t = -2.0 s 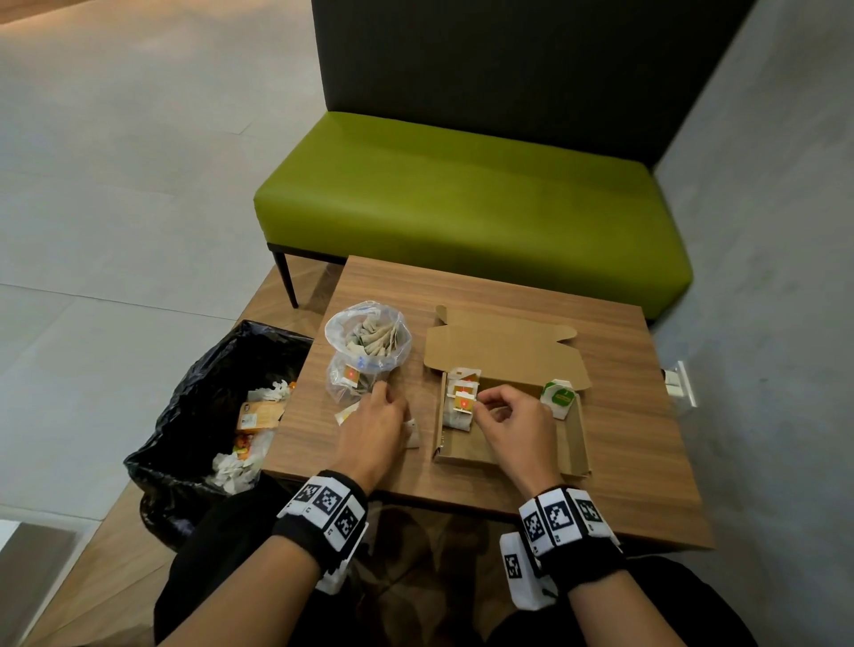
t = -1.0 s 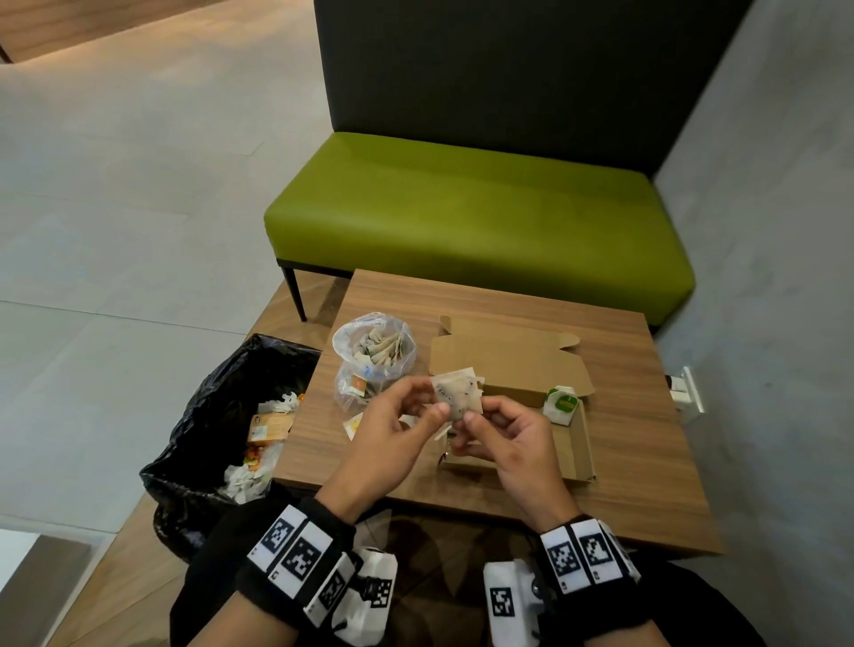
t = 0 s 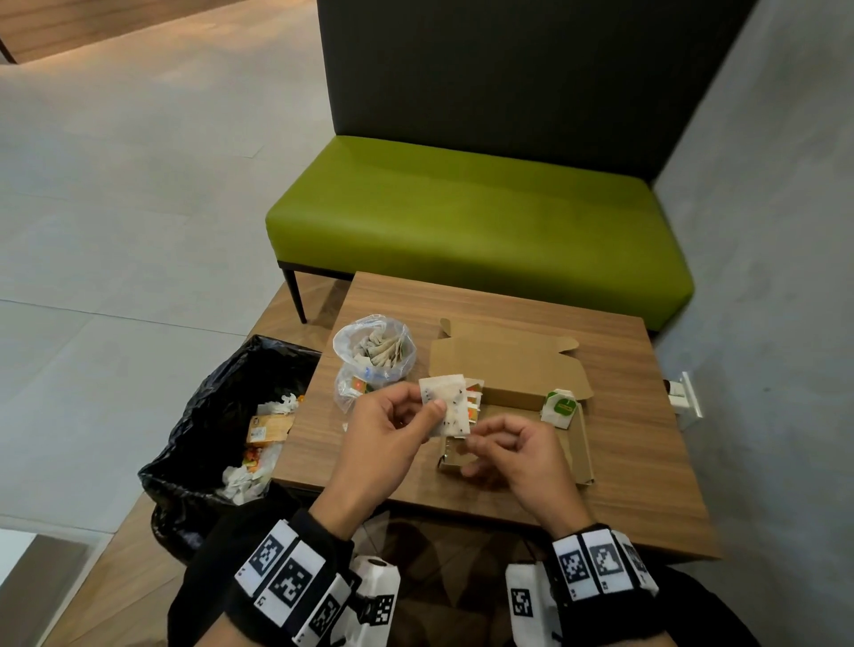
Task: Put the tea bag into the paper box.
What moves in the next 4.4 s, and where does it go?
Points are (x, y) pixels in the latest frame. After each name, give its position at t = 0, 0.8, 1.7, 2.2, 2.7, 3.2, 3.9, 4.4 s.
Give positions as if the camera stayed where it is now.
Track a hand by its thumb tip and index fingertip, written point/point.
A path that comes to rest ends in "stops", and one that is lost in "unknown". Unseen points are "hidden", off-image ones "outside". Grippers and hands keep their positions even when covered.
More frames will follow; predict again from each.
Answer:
tea bag with orange tag: (444, 404) (464, 446) (471, 428) (461, 431) (460, 434) (460, 434) (460, 434) hidden
tea bag with orange tag: (356, 426) (356, 426) (356, 426) (356, 426) hidden hidden (450, 403) (468, 433)
tea bag with orange tag: hidden (399, 418) (399, 418) (399, 418) (399, 418) (399, 418) (386, 421) (379, 423)
left hand: (440, 402)/(447, 401) (456, 426)/(471, 443) (446, 435)/(439, 427) (445, 439)/(438, 433) (401, 416)/(400, 417) (401, 426)/(390, 421) (443, 411)/(438, 387) (369, 409)/(371, 414)
right hand: (470, 439)/(468, 433) (481, 428)/(470, 424) (483, 428)/(485, 429) (466, 428)/(472, 431) (477, 414)/(484, 422) (480, 413)/(481, 423) (452, 416)/(453, 413) (472, 433)/(475, 436)

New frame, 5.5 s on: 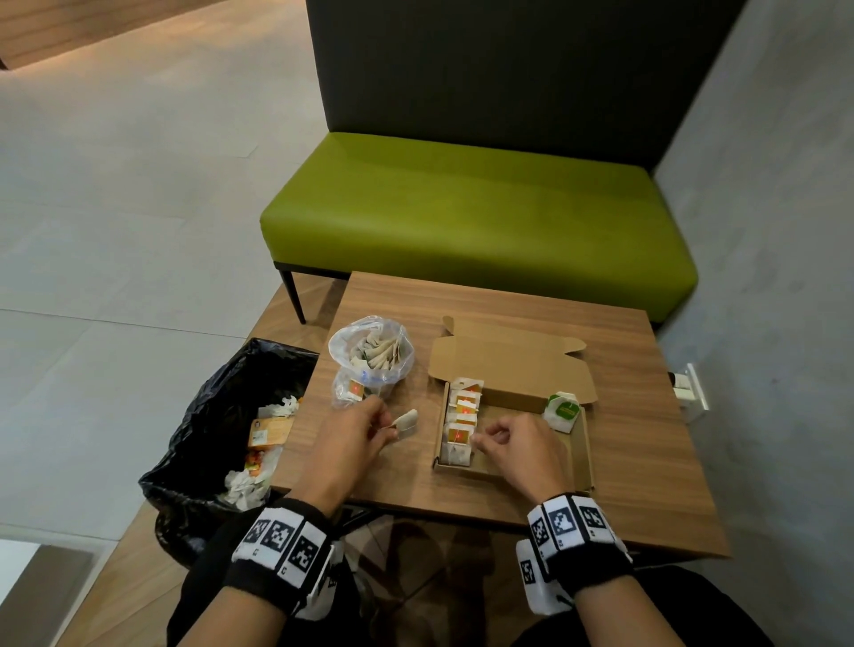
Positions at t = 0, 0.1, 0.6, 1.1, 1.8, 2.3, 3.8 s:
tea bag with orange tag: (404, 423) (429, 427) (458, 453) (464, 447) stops
left hand: (398, 432)/(388, 430) (417, 431)/(407, 427) (455, 431)/(457, 400) (445, 439)/(442, 424) (446, 436)/(439, 428) (445, 438)/(443, 434) (355, 328)/(345, 327)
right hand: (468, 434)/(480, 435) (473, 425)/(477, 412) (465, 427)/(470, 430) (464, 444)/(485, 458) (453, 460)/(469, 446) (460, 446)/(484, 430) (491, 394)/(497, 388)

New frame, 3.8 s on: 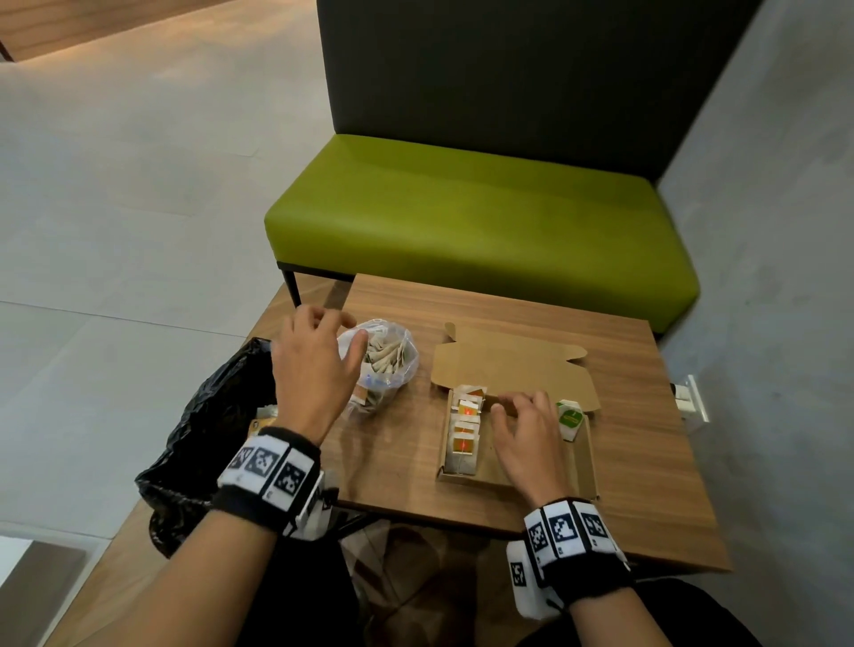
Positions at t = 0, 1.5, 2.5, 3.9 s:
clear plastic bag of tea bags: (380, 360) (378, 405) (370, 401) (366, 371)
left hand: (361, 330)/(350, 329) (385, 435)/(362, 382) (380, 440)/(353, 379) (363, 417)/(354, 372)
right hand: (495, 401)/(500, 394) (388, 418)/(387, 404) (375, 393)/(377, 391) (396, 463)/(403, 451)

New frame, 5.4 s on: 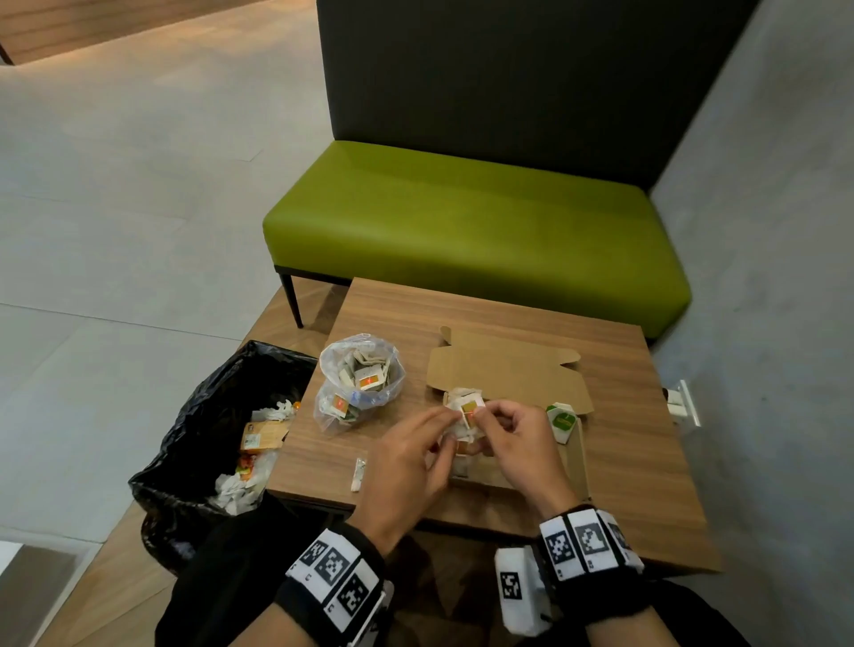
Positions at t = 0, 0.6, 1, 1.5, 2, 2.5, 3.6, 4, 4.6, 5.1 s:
tea bag with orange tag: (467, 411) (469, 413) (461, 461) stops
tea bag with orange tag: hidden hidden hidden hidden (405, 474) (404, 476) (508, 425) (492, 417) stops
tea bag with orange tag: (359, 474) (359, 474) (359, 474) (359, 474) (359, 474) (359, 474) (359, 474) (359, 474) (375, 476) (386, 478)
left hand: (455, 436)/(460, 406) (468, 433)/(469, 415) (441, 452)/(433, 451) (442, 458)/(439, 460) (395, 425)/(396, 426) (399, 461)/(408, 439) (455, 419)/(452, 410) (450, 435)/(446, 425) (400, 428)/(401, 422) (372, 475)/(369, 466)
right hand: (475, 410)/(466, 420) (479, 412)/(478, 420) (463, 456)/(465, 456) (471, 461)/(477, 462) (475, 455)/(481, 457) (475, 441)/(475, 441) (508, 421)/(507, 427) (493, 415)/(494, 424) (510, 410)/(510, 417) (509, 428)/(508, 435)

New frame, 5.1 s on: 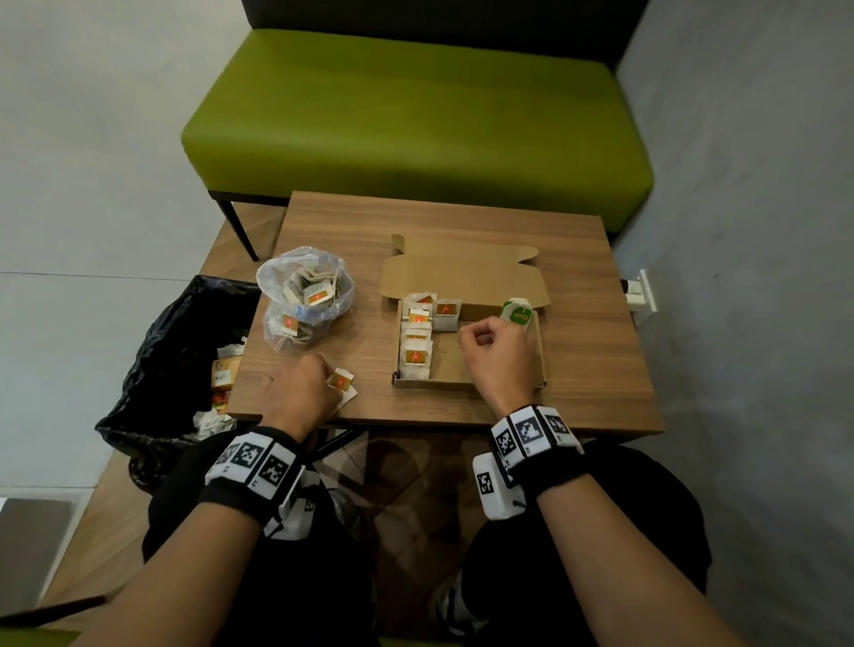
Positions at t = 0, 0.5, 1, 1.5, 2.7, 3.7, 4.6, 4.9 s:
clear plastic bag of tea bags: (304, 293) (304, 293) (304, 293) (304, 293) (314, 292) (315, 313) stops
tea bag with orange tag: (342, 386) (397, 339) (431, 328) (450, 321) hidden (441, 313) stops
left hand: (334, 387)/(330, 379) (406, 341)/(393, 333) (413, 338)/(410, 329) (401, 348)/(399, 335) (310, 303)/(294, 292) (310, 338)/(298, 300) (314, 335)/(297, 302) (316, 318)/(295, 295)
right hand: (464, 325)/(463, 332) (405, 335)/(408, 331) (442, 326)/(441, 327) (462, 311)/(465, 311) (412, 301)/(412, 295) (330, 318)/(338, 312) (330, 320)/(341, 325) (330, 290)/(336, 294)

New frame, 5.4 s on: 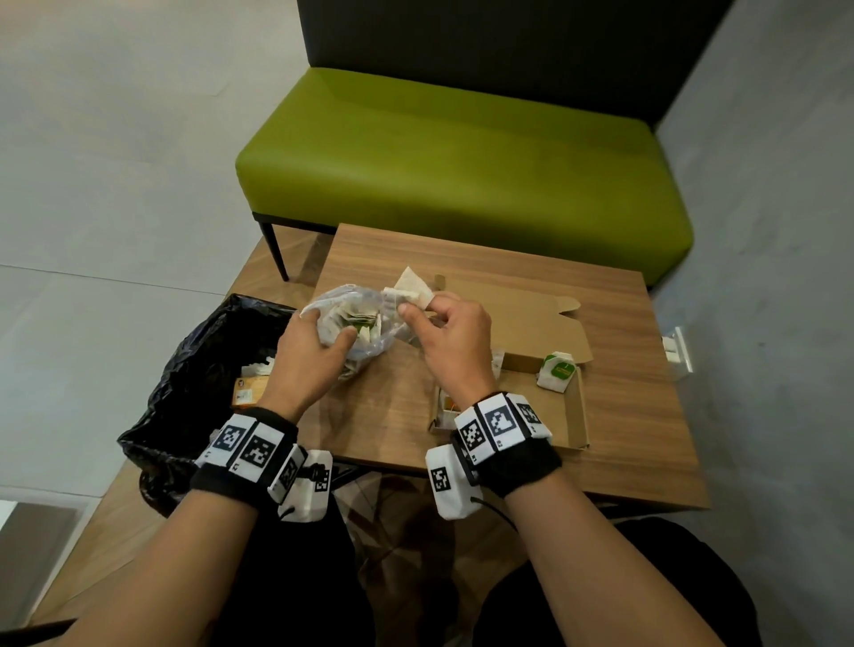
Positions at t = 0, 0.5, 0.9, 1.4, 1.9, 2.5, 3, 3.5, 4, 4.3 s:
tea bag with orange tag: hidden hidden (427, 409) (461, 386) (492, 383) (486, 376) hidden hidden hidden hidden
tea bag with orange tag: (414, 287) (385, 359) (414, 352) (439, 347) (438, 353) (440, 361) (466, 364) (492, 357) (491, 372) (498, 383)
tea bag with orange tag: hidden hidden (396, 375) (427, 369) (426, 373) (429, 381) (459, 389) (461, 392) (453, 387) (462, 386)
left hand: (351, 329)/(327, 314) (357, 372)/(350, 344) (417, 394)/(415, 368) (448, 380)/(444, 364) (443, 381)/(442, 370) (445, 393)/(442, 373) (469, 402)/(466, 369) (456, 394)/(450, 391) (446, 382)/(448, 375) (461, 372)/(468, 371)
right hand: (403, 303)/(403, 309) (380, 375)/(390, 384) (404, 372)/(412, 384) (467, 375)/(468, 371) (493, 375)/(495, 373) (495, 361)/(502, 355) (476, 376)/(470, 376) (497, 365)/(495, 366) (513, 368)/(495, 370) (517, 366)/(506, 369)

